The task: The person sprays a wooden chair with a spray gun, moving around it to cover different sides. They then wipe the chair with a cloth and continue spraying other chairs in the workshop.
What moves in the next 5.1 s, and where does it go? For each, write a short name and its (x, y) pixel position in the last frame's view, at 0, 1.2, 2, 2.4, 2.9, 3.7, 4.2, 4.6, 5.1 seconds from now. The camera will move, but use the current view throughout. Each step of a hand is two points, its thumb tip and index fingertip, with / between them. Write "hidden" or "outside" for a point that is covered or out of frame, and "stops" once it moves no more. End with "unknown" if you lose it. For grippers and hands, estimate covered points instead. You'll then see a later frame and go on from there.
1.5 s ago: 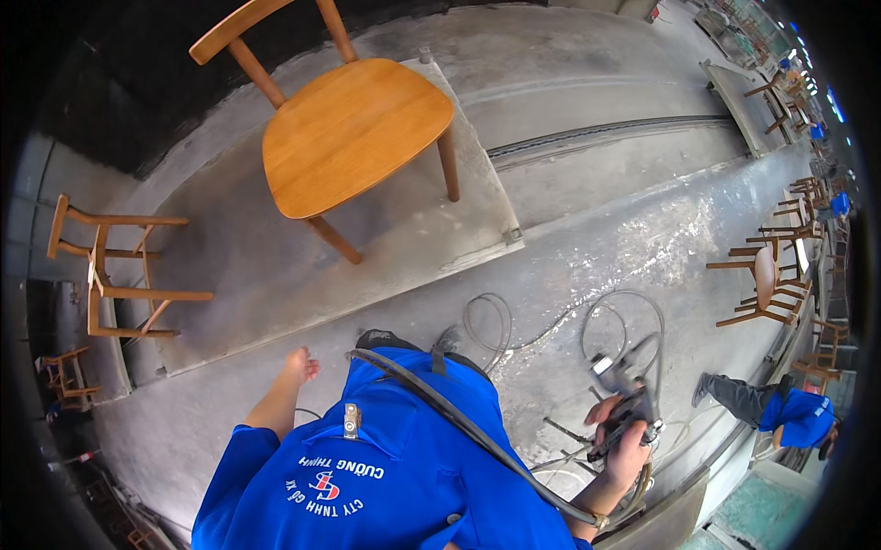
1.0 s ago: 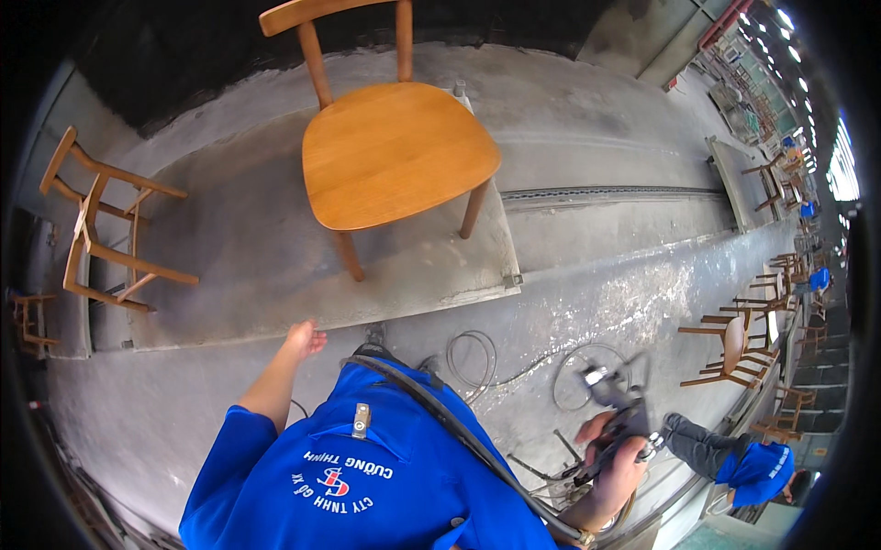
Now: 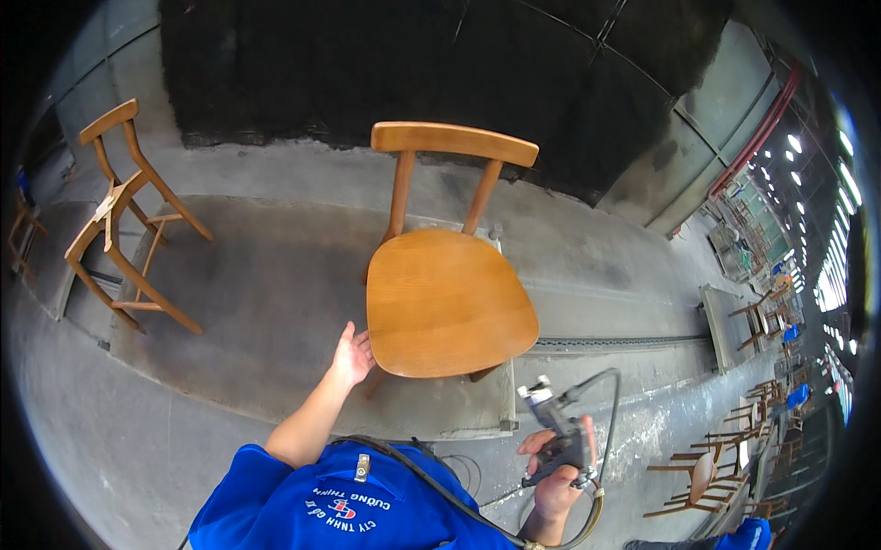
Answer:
metal spray gun with hose: (563, 433) (576, 388) (625, 387) (615, 392) (595, 397) (627, 389) (642, 384) (627, 376) (728, 296)
left hand: (351, 322)/(374, 331) (329, 395)/(329, 404) (321, 403)/(320, 413) (363, 407)/(367, 418) (387, 394)/(389, 415) (509, 418)/(508, 432) (519, 422)/(515, 435) (515, 424)/(511, 437) (567, 384)/(562, 392)
right hand: (569, 482)/(591, 410) (583, 419)/(596, 372) (629, 414)/(640, 377) (614, 423)/(630, 378) (603, 401)/(591, 387) (629, 397)/(619, 387) (646, 393)/(632, 384) (634, 386)/(618, 375) (755, 333)/(727, 269)

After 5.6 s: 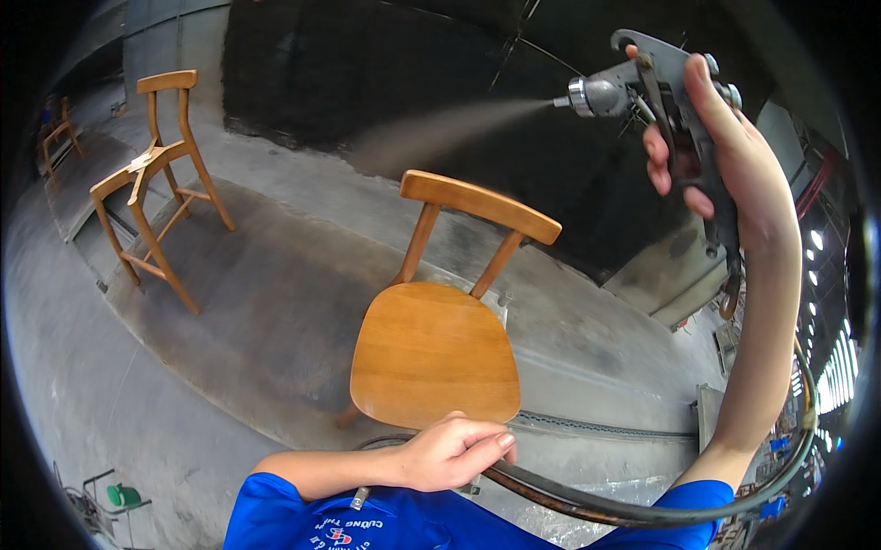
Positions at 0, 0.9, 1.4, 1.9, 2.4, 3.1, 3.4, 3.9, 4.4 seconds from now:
metal spray gun with hose: (668, 103) (784, 353) outside outside outside (531, 540) (531, 495) (531, 529) outside
wooden chair with solid seat: (434, 352) (434, 352) (435, 362) (442, 365) (446, 365) (385, 356) (317, 344) (395, 337) (446, 330)
left hand: (510, 441)/(506, 460) (470, 412)/(474, 430) (357, 324)/(373, 340) (383, 308)/(401, 318) (398, 313)/(419, 322) (305, 290)/(330, 300) (241, 289)/(271, 302) (339, 345)/(331, 353) (343, 489)/(340, 499)
right hand: (688, 62)/(643, 77) (817, 349)/(799, 319) outside/(569, 535) outside outside (539, 547)/(527, 534) (532, 499)/(543, 481) outside/(515, 540) outside

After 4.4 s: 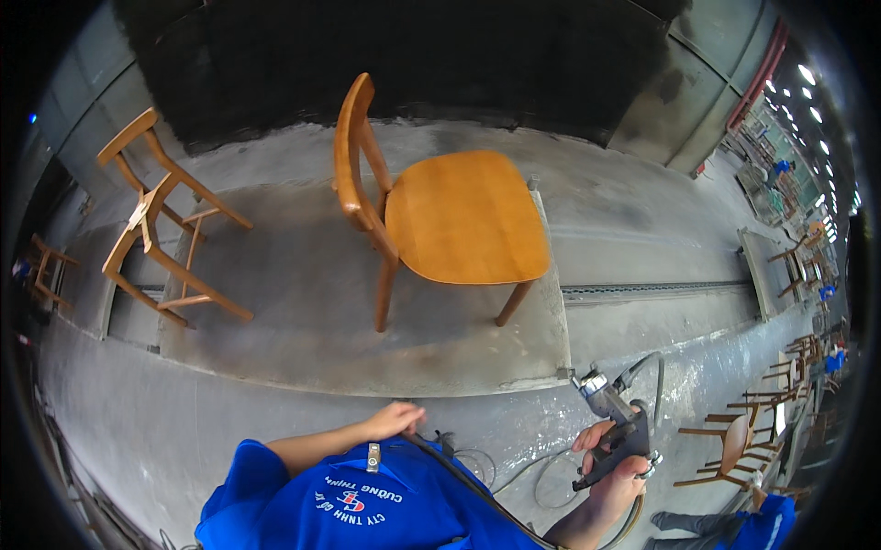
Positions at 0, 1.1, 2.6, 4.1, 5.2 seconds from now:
metal spray gun with hose: (621, 419) (696, 99) (269, 294) outside (692, 332)
left hand: (423, 410)/(424, 422) (369, 413)/(391, 428) (166, 350)/(195, 355) (408, 523)/(424, 527) (562, 364)/(568, 374)

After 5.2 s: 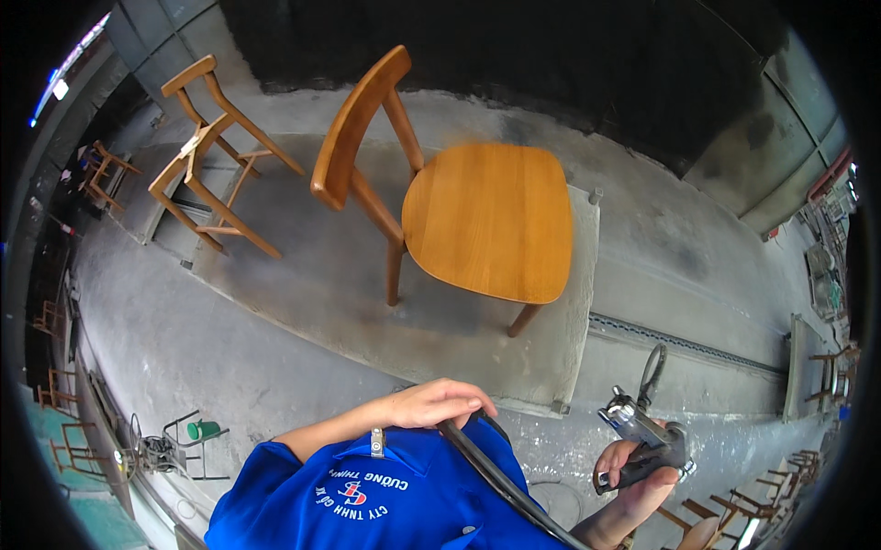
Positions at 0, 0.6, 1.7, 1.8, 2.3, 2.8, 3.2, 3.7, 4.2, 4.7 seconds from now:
metal spray gun with hose: (646, 437) (681, 393) (602, 359) (593, 355) (629, 351) (651, 323) (642, 339) (653, 379) (662, 447) (654, 424)
wooden chair with solid seat: (489, 220) (489, 220) (422, 261) (408, 258) (377, 254) (375, 253) (375, 253) (392, 241) (454, 198) (474, 156)
left hand: (478, 402)/(492, 414) (478, 321)/(487, 321) (330, 286)/(358, 288) (310, 277)/(339, 282) (274, 272)/(291, 276) (261, 301)/(271, 303) (290, 176)/(307, 166) (342, 74)/(350, 62) (475, 81)/(476, 79) (421, 193)/(449, 211)
right hand: (672, 480)/(648, 414) (698, 435)/(675, 370) (612, 394)/(601, 348) (604, 390)/(594, 345) (643, 391)/(629, 331) (666, 361)/(643, 325) (663, 354)/(632, 353) (666, 394)/(638, 398) (666, 470)/(643, 457) (664, 437)/(638, 438)

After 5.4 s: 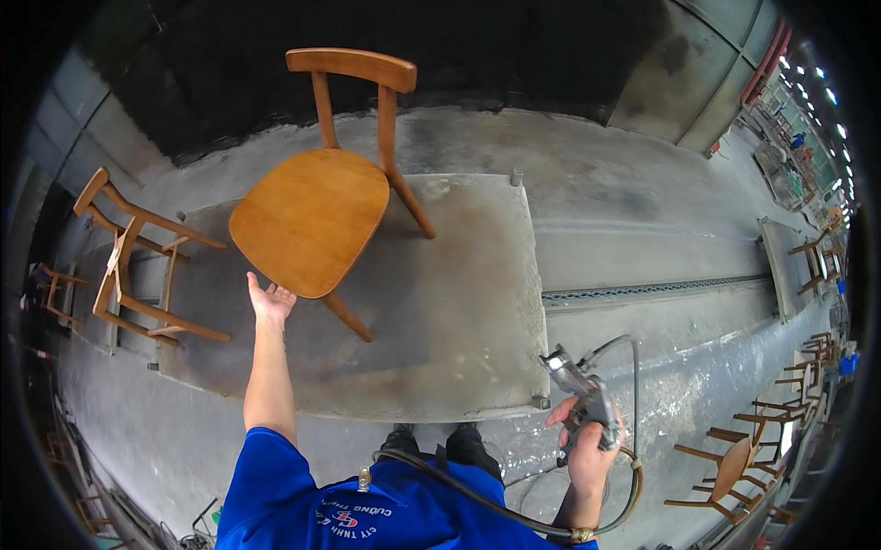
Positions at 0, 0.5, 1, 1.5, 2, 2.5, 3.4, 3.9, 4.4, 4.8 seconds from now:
metal spray gun with hose: (586, 395) (607, 379) (649, 399) (531, 380) (517, 386) (536, 397) (499, 418) (438, 461) (445, 456) (462, 398)
wooden chair with solid seat: (311, 219) (313, 219) (321, 238) (332, 273) (331, 275) (331, 275) (336, 273) (380, 278) (378, 277) (380, 250)
left hand: (247, 271)/(279, 280) (264, 275)/(293, 270) (285, 298)/(313, 288) (317, 333)/(350, 327) (320, 332)/(351, 331) (323, 325)/(355, 324) (339, 316)/(358, 312) (417, 347)/(433, 348) (339, 342)/(361, 337) (338, 317)/(361, 308)
right hand: (600, 428)/(587, 383) (623, 402)/(586, 396) (666, 440)/(621, 418) (536, 407)/(530, 364) (518, 409)/(514, 378) (539, 426)/(524, 400) (496, 450)/(498, 418) (419, 518)/(453, 436) (423, 501)/(462, 430) (440, 436)/(480, 377)

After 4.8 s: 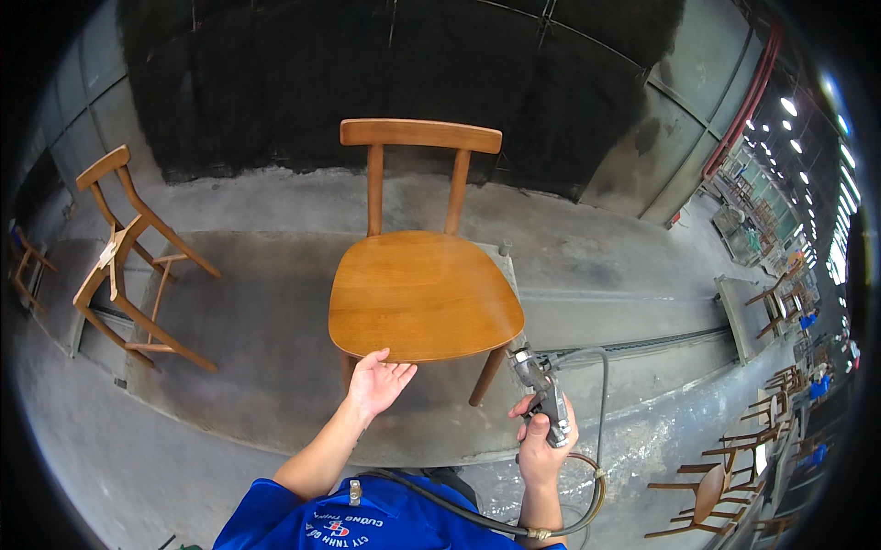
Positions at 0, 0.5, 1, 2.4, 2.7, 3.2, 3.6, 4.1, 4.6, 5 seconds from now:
metal spray gun with hose: (544, 390) (540, 391) (583, 407) outside outside outside (254, 500) (209, 420) (166, 375) (137, 436)
wooden chair with solid seat: (423, 296) (424, 304) (425, 315) (422, 327) stops
left hand: (385, 351)/(402, 346) (387, 364)/(402, 357) (386, 383)/(403, 376) (434, 531)/(431, 533) outside outside (199, 531)/(214, 536) (157, 489)/(169, 496) (95, 354)/(98, 349) (119, 253)/(118, 241)
right hand: (538, 416)/(548, 378) (536, 416)/(541, 380) (574, 432)/(583, 404) outside outside outside (252, 503)/(262, 503) (205, 424)/(216, 424) (158, 383)/(175, 382) (128, 440)/(144, 441)

